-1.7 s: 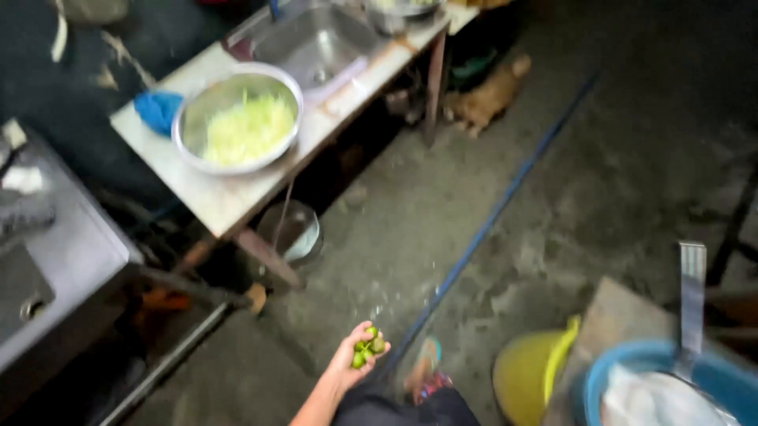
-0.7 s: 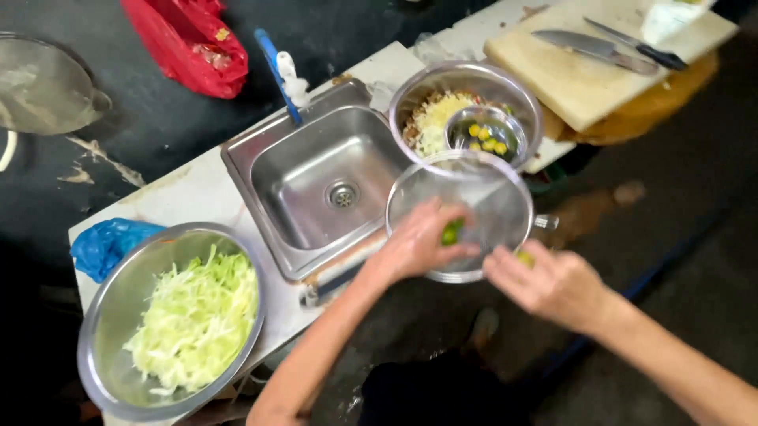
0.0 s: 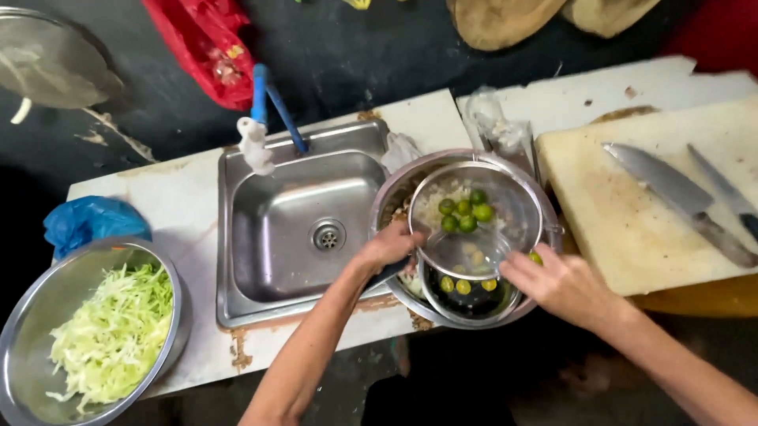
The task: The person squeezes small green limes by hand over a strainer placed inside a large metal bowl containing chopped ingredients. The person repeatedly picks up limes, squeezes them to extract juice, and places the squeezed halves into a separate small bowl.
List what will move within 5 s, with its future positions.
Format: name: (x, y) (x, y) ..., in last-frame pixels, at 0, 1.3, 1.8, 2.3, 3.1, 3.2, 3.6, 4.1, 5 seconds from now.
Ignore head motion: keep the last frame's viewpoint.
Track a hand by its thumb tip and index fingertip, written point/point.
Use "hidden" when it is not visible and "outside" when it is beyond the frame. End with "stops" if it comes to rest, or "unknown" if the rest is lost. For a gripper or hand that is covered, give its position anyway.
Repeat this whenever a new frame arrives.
metal mesh strainer with black handle: (475, 220) (370, 186) (468, 216) (490, 245) (482, 246) (485, 243) (476, 245) stops
small steel bowl: (471, 282) (517, 202) (497, 153) (529, 176) (650, 192) stops
bunch of small green limes: (465, 212) (381, 188) (474, 219) (493, 246) (488, 245) (489, 243) (484, 250) stops
batch of yellow lime halves: (469, 279) (510, 216) (484, 199) (501, 252) (494, 256) (496, 253) (489, 253) stops
small green lime: hidden hidden hidden hidden hidden hidden (475, 234) (475, 214) hidden
left hand: (425, 236)/(426, 239) (348, 224)/(346, 220) (434, 246)/(430, 234) (452, 266)/(449, 263) (439, 252)/(420, 240) (439, 242)/(439, 229) (468, 236)/(475, 226) (476, 215)/(474, 205) (474, 220)/(475, 216)
right hand: (522, 267)/(511, 264) (562, 199)/(568, 196) (557, 165)/(564, 172) (579, 184)/(590, 186) (678, 200)/(693, 197) (631, 203)/(623, 191) (471, 246)/(474, 232) (474, 226)/(472, 209) (494, 219)/(499, 215)

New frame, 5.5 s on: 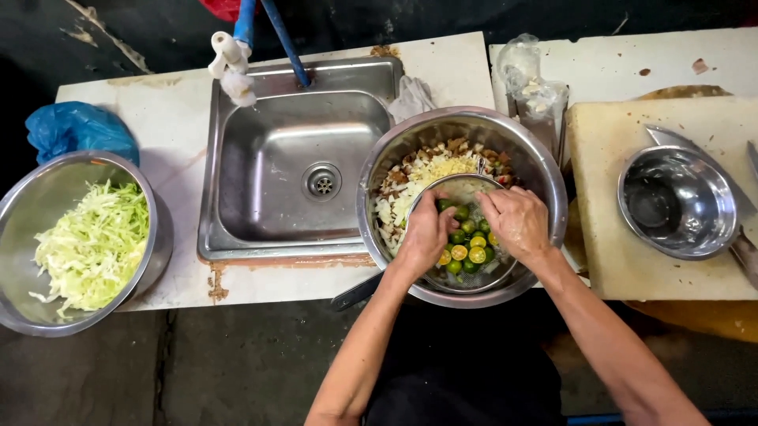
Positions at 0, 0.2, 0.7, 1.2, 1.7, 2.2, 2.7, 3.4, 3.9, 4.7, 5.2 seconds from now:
left hand: (456, 210)/(452, 199) (454, 218)/(456, 206) (473, 203)/(461, 207) (468, 201)/(469, 211) (476, 198)/(475, 204) (455, 212)/(457, 212) (451, 230)/(453, 232) (471, 232)/(464, 231) (479, 221)/(470, 215) (434, 234)/(431, 225) (439, 235)/(439, 228)
right hand: (477, 198)/(491, 211) (477, 206)/(486, 208) (493, 241)/(489, 236) (473, 222)/(467, 207) (477, 222)/(469, 209) (479, 205)/(482, 208) (470, 209)/(482, 221) (472, 228)/(456, 211) (474, 218)/(473, 202) (467, 207)/(489, 222) (468, 218)/(462, 213)

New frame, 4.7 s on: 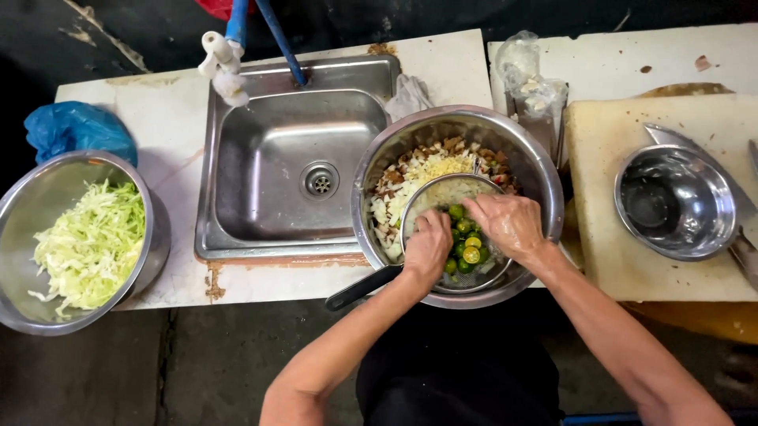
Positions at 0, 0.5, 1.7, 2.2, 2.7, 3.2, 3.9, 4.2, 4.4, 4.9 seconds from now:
left hand: (432, 233)/(430, 224) (438, 234)/(439, 226) (458, 224)/(459, 224) (473, 221)/(470, 213) (451, 205)/(458, 199) (457, 220)/(459, 212) (475, 211)/(461, 220) (470, 208)/(454, 223) (467, 206)/(452, 227) (447, 215)/(445, 212)
right hand: (465, 205)/(488, 220) (466, 216)/(461, 211) (468, 238)/(467, 220) (470, 226)/(466, 209) (478, 212)/(486, 218) (463, 211)/(482, 223) (475, 212)/(475, 211) (466, 209)/(482, 220) (467, 203)/(480, 215) (479, 214)/(471, 207)

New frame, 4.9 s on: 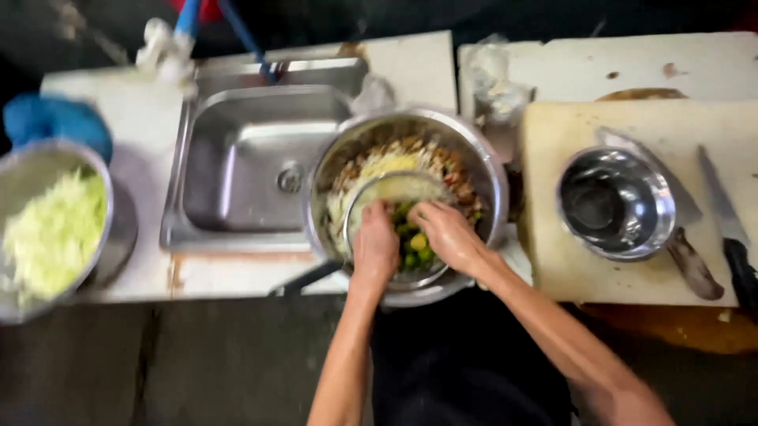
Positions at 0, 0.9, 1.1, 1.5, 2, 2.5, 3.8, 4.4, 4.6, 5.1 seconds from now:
left hand: (390, 217)/(389, 214) (396, 230)/(401, 221) (393, 229)/(398, 220) (399, 207)/(397, 193) (391, 243)/(391, 235) (397, 267)/(389, 247) (410, 220)/(403, 201) (408, 213)/(407, 202) (404, 214)/(402, 204) (407, 215)/(397, 216)
right hand: (417, 216)/(411, 209) (422, 252)/(414, 240) (409, 237)/(402, 227) (398, 217)/(391, 204) (412, 216)/(408, 213) (397, 231)/(411, 236) (405, 221)/(402, 211) (410, 214)/(403, 208) (411, 211)/(403, 210) (417, 210)/(396, 202)

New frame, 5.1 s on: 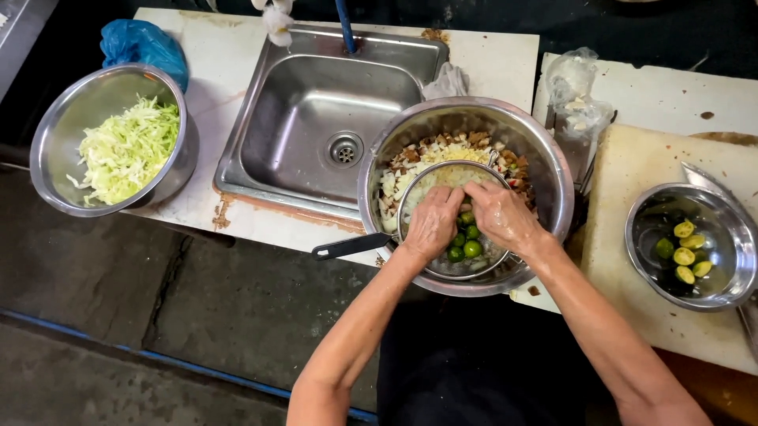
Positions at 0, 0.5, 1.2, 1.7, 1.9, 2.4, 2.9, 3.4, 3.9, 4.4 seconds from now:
left hand: (469, 205)/(458, 203) (458, 205)/(459, 204) (444, 210)/(448, 209) (455, 217)/(470, 204) (467, 214)/(471, 203) (463, 214)/(462, 204) (469, 221)/(468, 197) (477, 210)/(475, 190) (475, 211)/(471, 205) (472, 207)/(465, 205)
right hand: (479, 202)/(459, 190) (475, 195)/(460, 189) (482, 234)/(480, 216) (471, 226)/(469, 205) (470, 222)/(471, 199) (471, 221)/(470, 203) (468, 218)/(471, 203) (477, 204)/(478, 196) (476, 210)/(474, 204) (473, 208)/(468, 205)

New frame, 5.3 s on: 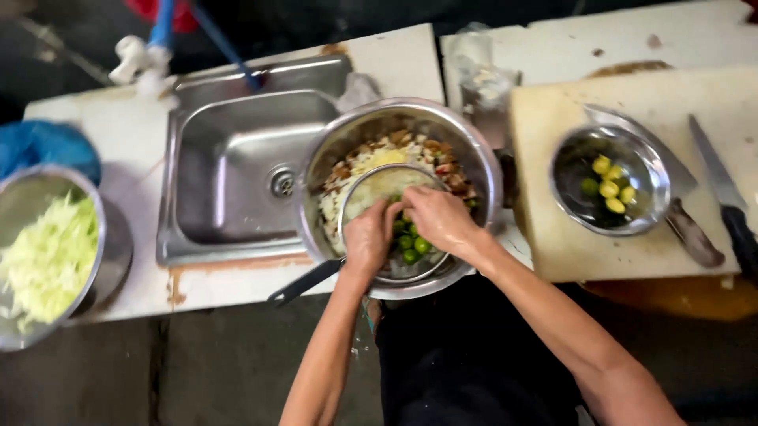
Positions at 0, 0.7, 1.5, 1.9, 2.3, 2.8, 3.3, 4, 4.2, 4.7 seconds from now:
left hand: (402, 206)/(389, 216) (398, 194)/(383, 212) (569, 154)/(584, 136) (426, 178)/(437, 165) (381, 206)/(384, 197) (401, 213)/(387, 192) (396, 211)/(393, 196) (400, 212)/(403, 195) (401, 211)/(400, 196) (403, 204)/(399, 187)
right hand: (410, 212)/(409, 208) (413, 197)/(412, 192) (604, 174)/(591, 155) (483, 195)/(477, 180) (398, 214)/(392, 194) (402, 212)/(399, 191) (407, 212)/(397, 203) (410, 207)/(404, 187) (409, 206)/(405, 199) (397, 209)/(399, 197)

